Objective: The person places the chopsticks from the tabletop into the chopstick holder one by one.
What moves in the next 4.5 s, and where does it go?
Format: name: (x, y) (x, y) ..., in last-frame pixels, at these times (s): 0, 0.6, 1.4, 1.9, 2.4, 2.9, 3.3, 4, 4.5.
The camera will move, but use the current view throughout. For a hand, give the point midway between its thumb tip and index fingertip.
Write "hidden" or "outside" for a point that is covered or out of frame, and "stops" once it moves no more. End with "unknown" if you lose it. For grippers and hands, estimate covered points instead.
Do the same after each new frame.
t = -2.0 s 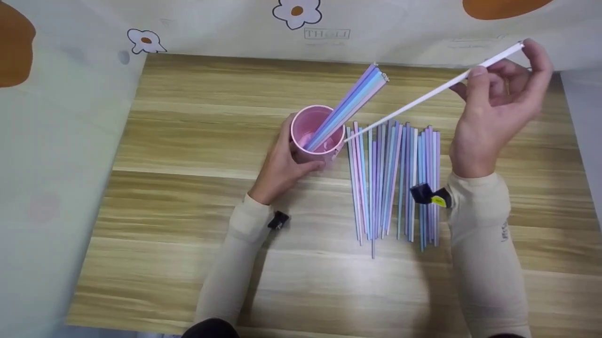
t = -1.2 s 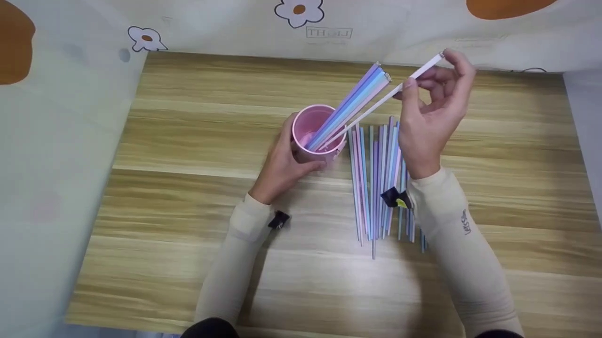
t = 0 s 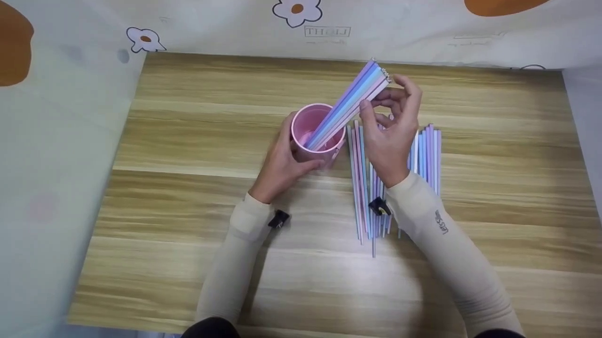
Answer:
purple chopstick: (439, 186) (439, 186) (442, 187) (444, 187) (445, 171) (433, 129) (431, 98) (371, 109) (350, 118)
right hand: (376, 92) (443, 112) (442, 144) (440, 142) (450, 122) (474, 87) (491, 73) (407, 87) (373, 97)

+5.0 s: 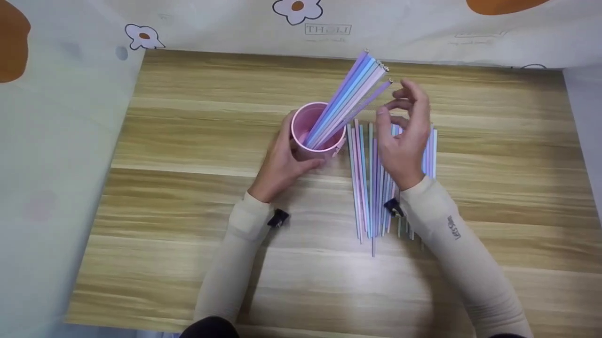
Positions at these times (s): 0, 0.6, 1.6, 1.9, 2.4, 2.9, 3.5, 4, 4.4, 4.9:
pale green chopstick: (435, 186) (435, 186) (435, 187) (440, 188) (441, 182) (436, 132) (441, 97) (405, 101) (379, 107) (360, 115)
right hand: (389, 96) (439, 119) (435, 140) (436, 141) (441, 133) (464, 87) (503, 70) (457, 77) (419, 83) (389, 91)

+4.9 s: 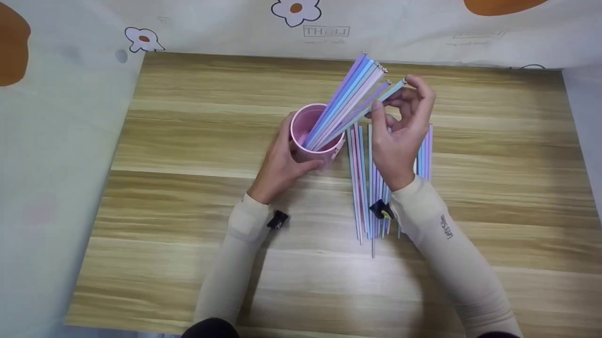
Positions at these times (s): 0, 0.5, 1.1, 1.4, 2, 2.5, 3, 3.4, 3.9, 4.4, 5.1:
purple chopstick: (430, 182) (430, 182) (430, 182) (430, 182) (430, 182) (430, 182) (434, 181) (437, 181) (423, 162) (405, 145) (408, 102)
right hand: (387, 92) (375, 96) (411, 106) (433, 118) (436, 126) (434, 134) (432, 134) (433, 133) (433, 111) (439, 93) (460, 77)

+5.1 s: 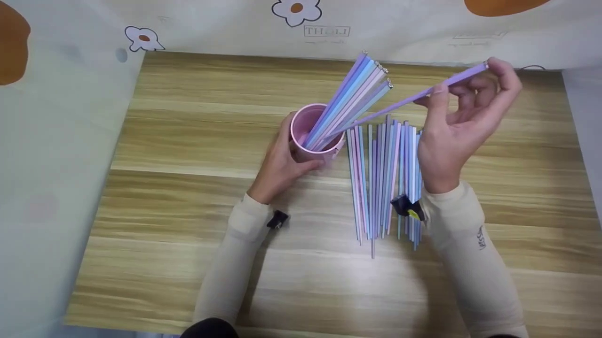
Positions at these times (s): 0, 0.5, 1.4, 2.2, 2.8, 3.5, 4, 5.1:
purple chopstick: (408, 101) (380, 110) (353, 121) stops
purple chopstick: (423, 185) (423, 185) (423, 185) (423, 185) (423, 185) (423, 185) (424, 186) (425, 113)
right hand: (461, 77) (421, 84) (373, 99) (427, 102) (435, 126) (428, 138) (426, 141) (475, 83)

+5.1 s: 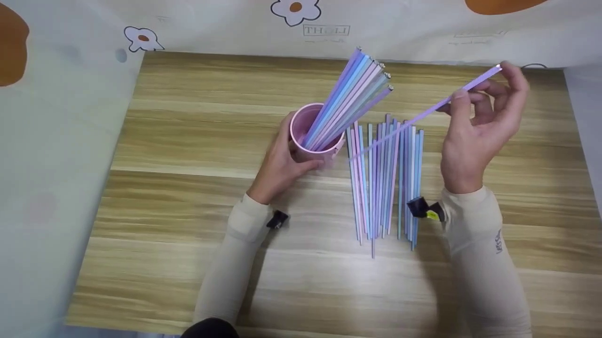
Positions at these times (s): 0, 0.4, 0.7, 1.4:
purple chopstick: (425, 113) (422, 104) (431, 98) (370, 113)
right hand: (475, 82) (483, 75) (494, 69) (404, 88)

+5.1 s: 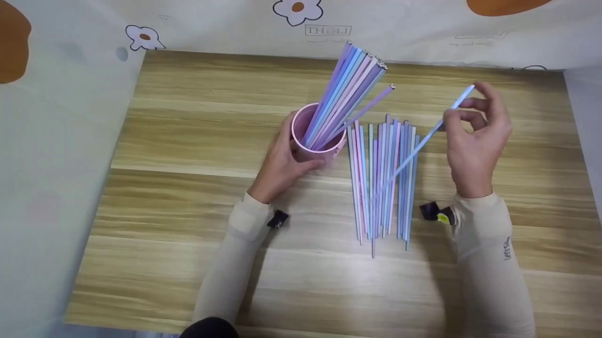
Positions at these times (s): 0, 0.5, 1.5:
blue chopstick: (422, 143) (424, 105) (369, 115)
right hand: (457, 101) (485, 80) (403, 93)

